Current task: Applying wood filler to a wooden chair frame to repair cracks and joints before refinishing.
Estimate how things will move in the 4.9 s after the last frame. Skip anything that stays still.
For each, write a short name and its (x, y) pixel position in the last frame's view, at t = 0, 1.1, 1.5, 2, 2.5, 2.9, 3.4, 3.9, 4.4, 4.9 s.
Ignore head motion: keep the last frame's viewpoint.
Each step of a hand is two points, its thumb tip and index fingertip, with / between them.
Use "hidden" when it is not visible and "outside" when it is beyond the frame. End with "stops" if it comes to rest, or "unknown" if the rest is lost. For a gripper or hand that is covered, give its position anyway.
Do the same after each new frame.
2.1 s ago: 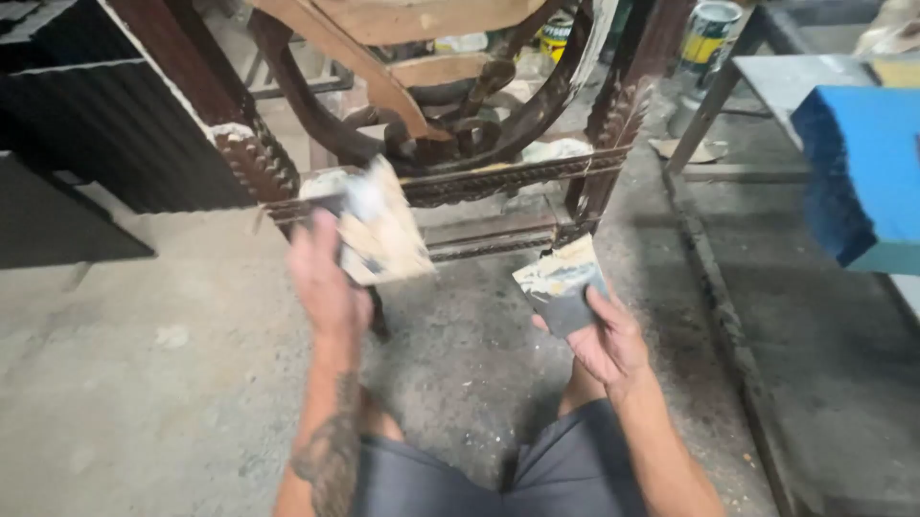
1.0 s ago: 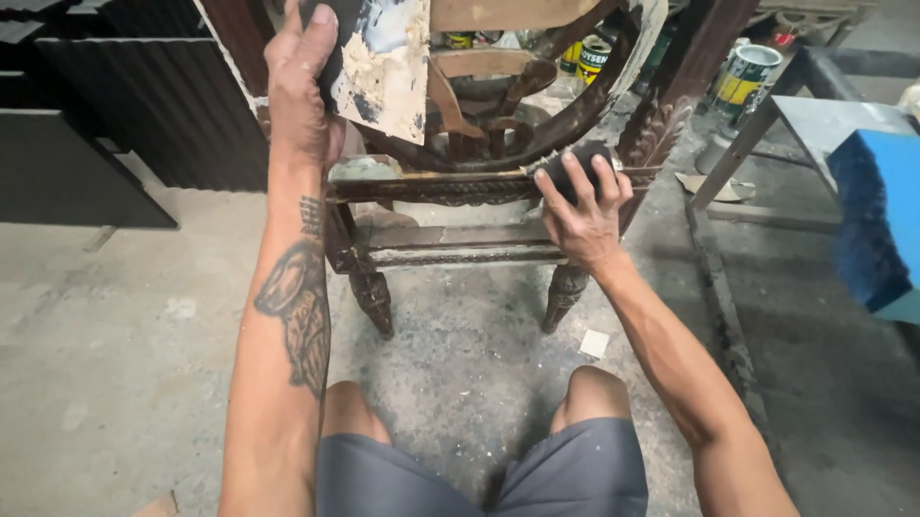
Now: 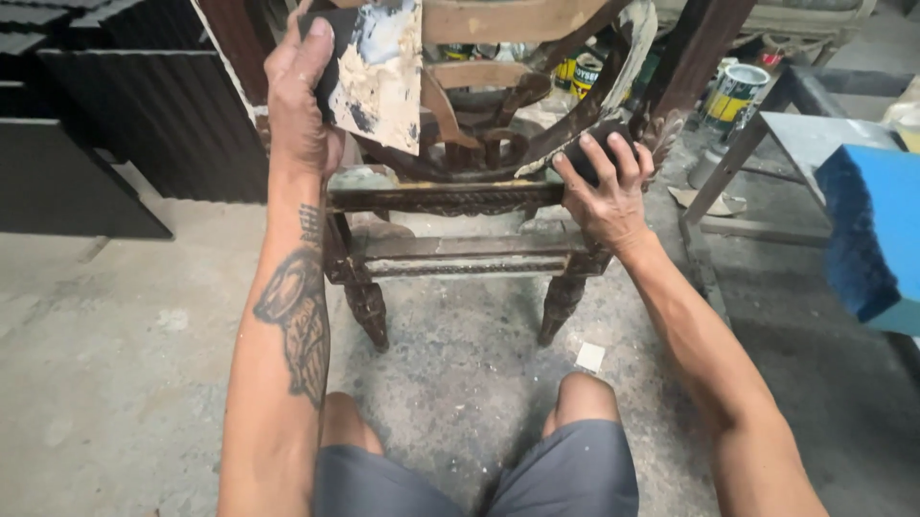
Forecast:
small black-handled putty scraper: (594, 154) (555, 191) (604, 179) (625, 130) (637, 113) (641, 101) (613, 154) (591, 159) (606, 149) (590, 153)
left hand: (326, 29)/outside (324, 29)/(311, 15) (329, 35)/outside (332, 30)/outside (327, 34)/outside (322, 28)/outside (328, 28)/outside (320, 34)/outside (325, 35)/(340, 3) (320, 35)/outside
right hand: (574, 173)/(556, 158) (523, 218)/(522, 177) (566, 207)/(574, 174) (592, 157)/(581, 140) (613, 143)/(600, 124) (618, 134)/(598, 114) (587, 169)/(612, 129) (564, 171)/(587, 133) (589, 167)/(611, 124) (543, 172)/(556, 128)

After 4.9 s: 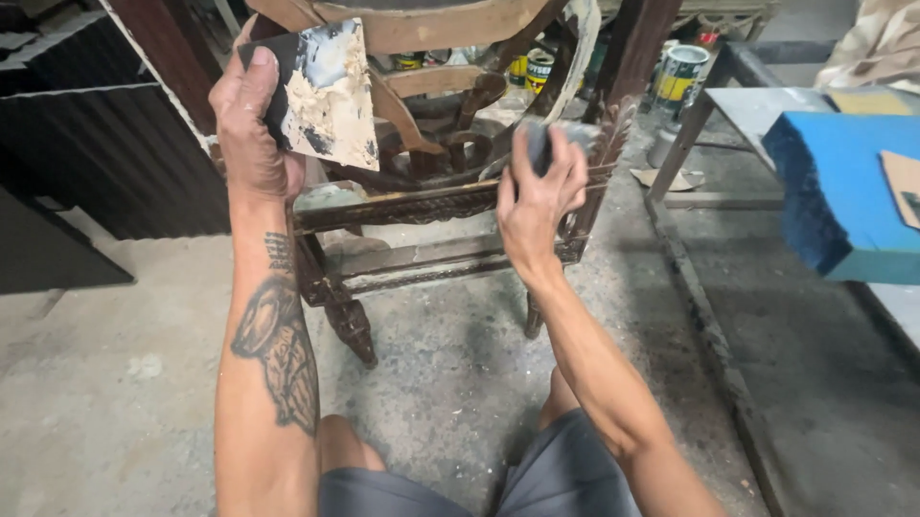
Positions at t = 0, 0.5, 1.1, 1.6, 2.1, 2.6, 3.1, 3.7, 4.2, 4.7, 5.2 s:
small black-handled putty scraper: (553, 148) (553, 150) (532, 191) (515, 192) (541, 199) (553, 212) (536, 280) (569, 221) (543, 248) (584, 198) (562, 155)
left hand: (266, 56)/(271, 15) (272, 61)/(270, 16) (277, 66)/(255, 40) (268, 64)/(265, 16) (260, 65)/(293, 43) (253, 66)/(284, 36) (252, 61)/(252, 11) (279, 56)/(277, 18) (276, 62)/(270, 28) (281, 62)/(276, 43) (273, 61)/(269, 19)
right hand: (510, 172)/(517, 128) (535, 167)/(547, 124) (508, 214)/(516, 177) (486, 219)/(483, 177) (557, 188)/(566, 153) (560, 189)/(510, 113) (534, 262)/(545, 241) (583, 224)/(568, 227) (552, 244)/(551, 236) (592, 209)/(603, 196) (558, 169)/(577, 152)

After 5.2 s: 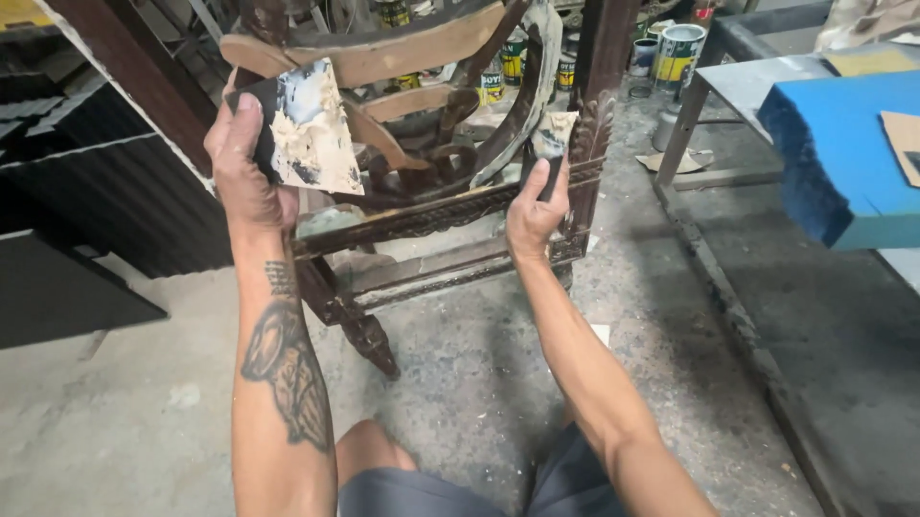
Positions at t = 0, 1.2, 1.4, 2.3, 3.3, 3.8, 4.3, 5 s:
small black-handled putty scraper: (548, 151) (557, 140) (550, 131) (541, 151) (500, 192) (534, 167) (547, 157) (511, 200)
left hand: (252, 102)/(247, 62) (253, 103)/(251, 65) (254, 104)/(253, 68) (253, 107)/(251, 70) (262, 110)/(263, 72) (265, 105)/(263, 70) (259, 106)/(255, 66) (261, 109)/(263, 71)
right hand: (545, 165)/(562, 145) (555, 178)/(555, 120) (553, 166)/(548, 114) (544, 188)/(545, 134) (494, 217)/(495, 170) (522, 182)/(539, 138) (549, 181)/(549, 127) (517, 241)/(514, 181)

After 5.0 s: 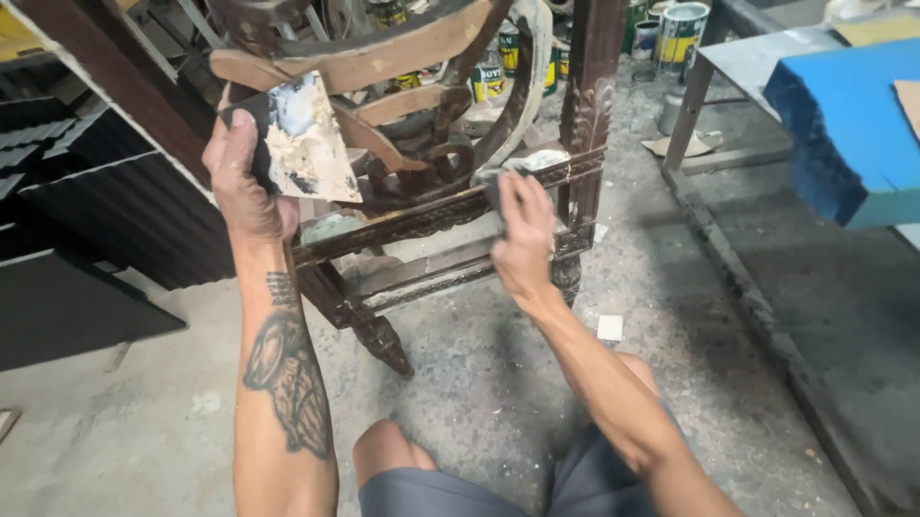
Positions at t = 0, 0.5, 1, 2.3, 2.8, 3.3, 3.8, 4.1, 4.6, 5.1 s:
wide scraper loaded with filler: (302, 139) (408, 261) (429, 279) (385, 311) (394, 336) (408, 354) (414, 358) (417, 361) stops
small black-handled putty scraper: (505, 194) (509, 270) (486, 286) (487, 230) (470, 212) (493, 212) (498, 197) (501, 208) (506, 179) (518, 171)
left hand: (248, 118)/(249, 80) (367, 268)/(375, 252) (397, 275)/(414, 260) (350, 315)/(358, 307) (350, 334)/(354, 327) (367, 352)/(377, 348) (372, 356)/(385, 360) (376, 356)/(387, 357) (384, 354)/(392, 349) (384, 358)/(394, 355)
right hand: (514, 234)/(506, 174) (516, 307)/(492, 281) (497, 312)/(460, 295) (500, 209)/(498, 196) (495, 199)/(503, 194) (504, 217)/(515, 196) (501, 193)/(510, 183) (513, 210)/(521, 194) (505, 188)/(516, 168) (516, 171)/(524, 157)

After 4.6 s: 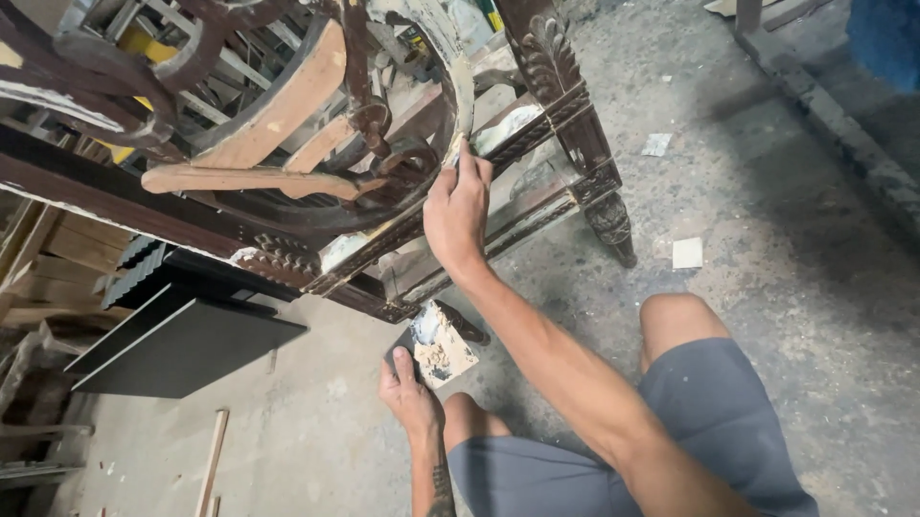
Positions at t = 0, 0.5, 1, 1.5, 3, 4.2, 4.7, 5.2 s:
wide scraper loaded with filler: (436, 346) (439, 348) (442, 351) (445, 352) (453, 347) (546, 303) (525, 292) (530, 303)
small black-handled putty scraper: (456, 158) (465, 147) (467, 141) (470, 135) (493, 220) (632, 248) (600, 143) (643, 141)
left hand: (397, 351)/(408, 343) (400, 353)/(414, 347) (406, 354)/(416, 345) (408, 354)/(419, 354) (416, 350)/(428, 343) (525, 289)/(534, 282) (511, 277)/(517, 270) (513, 290)/(519, 285)
right hand: (452, 171)/(467, 140) (456, 151)/(472, 126) (458, 149)/(477, 121) (461, 142)/(485, 116) (510, 212)/(501, 178) (636, 250)/(633, 221) (600, 163)/(590, 130) (623, 164)/(615, 138)

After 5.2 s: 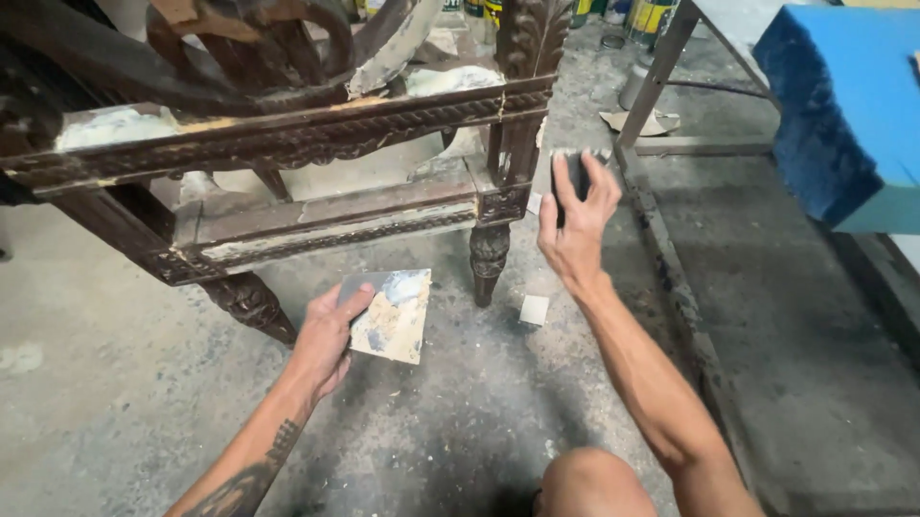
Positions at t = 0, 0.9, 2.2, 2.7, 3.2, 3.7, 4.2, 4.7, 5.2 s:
wide scraper loaded with filler: (390, 313) (391, 317) (397, 325) (399, 325) (393, 325) (397, 285) (406, 295) (393, 281) (399, 295)
small black-handled putty scraper: (578, 175) (562, 186) (566, 140) (553, 169) (546, 202) (457, 315) (444, 308) (492, 290) (543, 147)
left hand: (374, 289)/(382, 285) (380, 285)/(385, 281) (379, 299)/(387, 298) (375, 298)/(381, 295) (378, 297)/(385, 295) (375, 270)/(392, 260) (386, 281)/(405, 274) (369, 264)/(379, 258) (378, 276)/(395, 274)
right hand: (548, 191)/(554, 159) (539, 209)/(524, 181) (533, 162)/(533, 128) (521, 190)/(520, 158) (519, 218)/(519, 191) (446, 339)/(435, 307) (435, 330)/(421, 300) (485, 309)/(474, 276) (511, 165)/(514, 134)

